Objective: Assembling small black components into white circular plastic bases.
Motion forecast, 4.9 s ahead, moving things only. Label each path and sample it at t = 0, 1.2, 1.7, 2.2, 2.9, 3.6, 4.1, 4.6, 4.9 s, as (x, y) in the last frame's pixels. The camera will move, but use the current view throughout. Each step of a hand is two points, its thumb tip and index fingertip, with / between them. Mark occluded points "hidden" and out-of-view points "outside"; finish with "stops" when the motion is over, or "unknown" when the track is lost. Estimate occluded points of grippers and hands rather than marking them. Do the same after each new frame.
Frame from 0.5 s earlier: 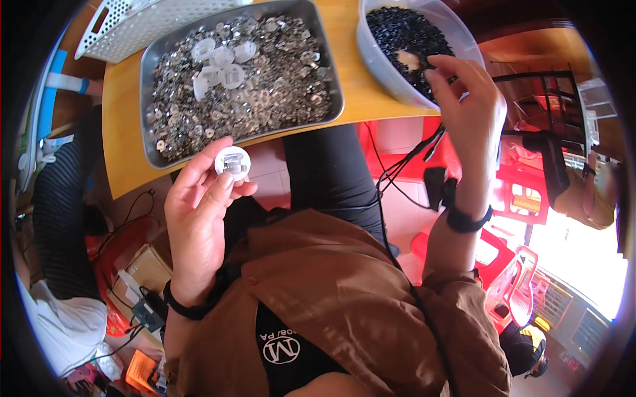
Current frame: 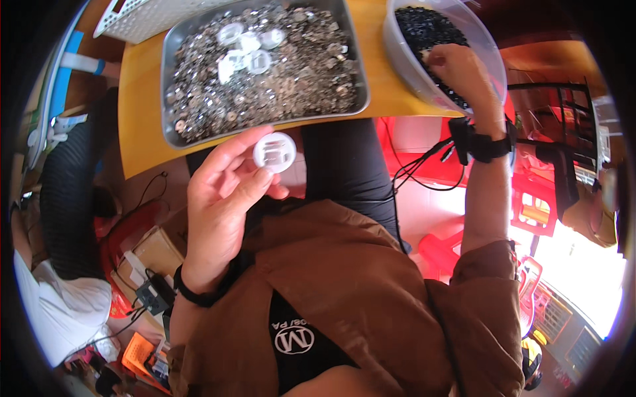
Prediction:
white circular plastic base: (274, 153) (296, 150) (279, 150) (276, 153) (276, 154) (275, 157) (288, 166) (293, 168) (290, 171)
small black component: hidden (316, 161) (297, 160) (296, 166) (295, 163) (302, 159) (293, 158) stops
left hand: (270, 170)/(268, 129) (305, 167)/(305, 157) (287, 166)/(282, 155) (292, 172)/(283, 161) (285, 173)/(283, 162) (284, 172)/(278, 146) (294, 180)/(282, 152) (303, 182)/(287, 151) (301, 180)/(285, 153)
right hand: (434, 64)/(432, 59) (319, 162)/(343, 161) (317, 161)/(315, 148) (308, 164)/(305, 157) (304, 166)/(306, 155) (313, 160)/(309, 153) (319, 154)/(312, 148) (318, 157)/(310, 152) (312, 159)/(304, 156)

